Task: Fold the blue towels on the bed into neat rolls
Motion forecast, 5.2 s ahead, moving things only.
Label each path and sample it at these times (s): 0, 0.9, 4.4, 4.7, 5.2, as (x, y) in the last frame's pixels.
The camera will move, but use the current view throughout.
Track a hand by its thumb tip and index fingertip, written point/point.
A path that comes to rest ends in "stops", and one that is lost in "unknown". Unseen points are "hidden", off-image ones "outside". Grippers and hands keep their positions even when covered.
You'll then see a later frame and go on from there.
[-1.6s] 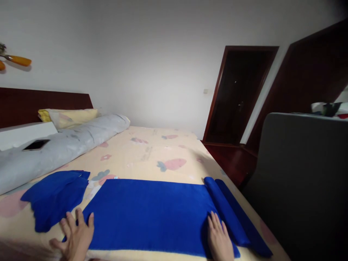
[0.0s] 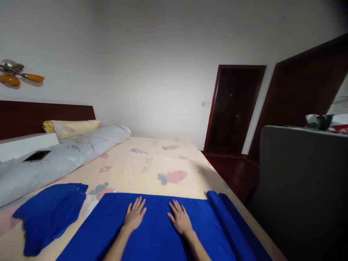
blue towel: (155, 229) (155, 229) (160, 223) (159, 221) (163, 208)
left hand: (145, 208)/(145, 199) (110, 202)/(108, 195) (155, 175)/(154, 177) (142, 164)/(143, 162) (134, 161)/(135, 157)
right hand: (169, 213)/(170, 203) (202, 208)/(204, 200) (178, 253)/(169, 247) (196, 201)/(199, 197) (198, 168)/(195, 165)

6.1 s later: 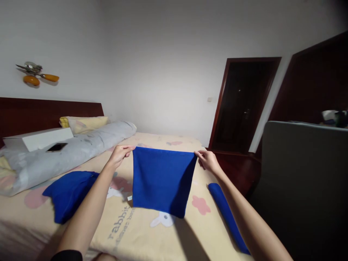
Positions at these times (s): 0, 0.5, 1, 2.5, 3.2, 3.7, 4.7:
blue towel: (162, 181) (162, 176) (162, 176) (164, 198) (162, 215) (164, 206) (164, 206)
left hand: (136, 147)/(135, 149) (137, 144)/(135, 148) (138, 146)/(135, 153) (136, 210)/(133, 220) (131, 232)/(134, 230) (155, 230)/(156, 215) (150, 208)/(152, 197)
right hand: (194, 151)/(196, 159) (191, 153)/(193, 152) (187, 149)/(191, 157) (194, 220)/(194, 230) (194, 245)/(190, 238) (167, 234)/(169, 217) (173, 207)/(176, 198)

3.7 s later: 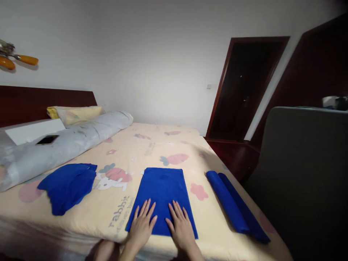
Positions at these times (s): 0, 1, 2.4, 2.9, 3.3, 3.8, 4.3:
left hand: (154, 217)/(156, 203) (150, 197)/(151, 187) (150, 177)/(149, 171) (149, 174)/(149, 167) (156, 176)/(155, 168) (151, 174)/(149, 168) (158, 186)/(158, 179)
right hand: (166, 220)/(168, 204) (172, 195)/(175, 186) (184, 176)/(179, 176) (181, 174)/(178, 170) (173, 176)/(172, 169) (176, 176)/(179, 171) (169, 187)/(170, 180)

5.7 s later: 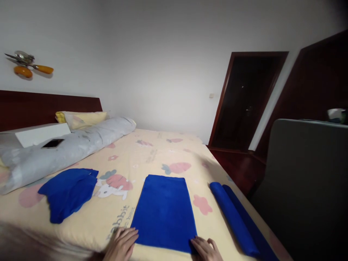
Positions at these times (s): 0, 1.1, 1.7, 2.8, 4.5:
blue towel: (165, 212) (165, 204) stops
left hand: (131, 242)/(142, 234) (133, 215)/(137, 210) (150, 231)/(157, 214) (132, 221)/(136, 218) (134, 217)/(137, 213)
right hand: (197, 252)/(190, 241) (197, 227)/(193, 223) (178, 235)/(175, 219) (197, 229)/(194, 229) (195, 221)/(193, 220)

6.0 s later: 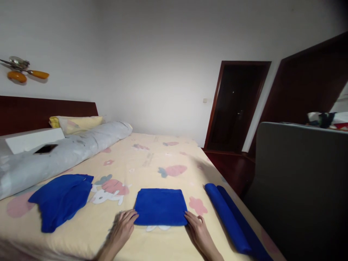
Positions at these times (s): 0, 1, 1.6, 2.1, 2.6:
left hand: (129, 224)/(140, 216) (158, 224)/(163, 207) (130, 221)/(141, 209) (132, 207)/(135, 204) (156, 210)/(160, 197)
right hand: (189, 224)/(183, 217) (165, 220)/(159, 206) (188, 219)/(180, 207) (186, 204)/(181, 197) (161, 209)/(158, 197)

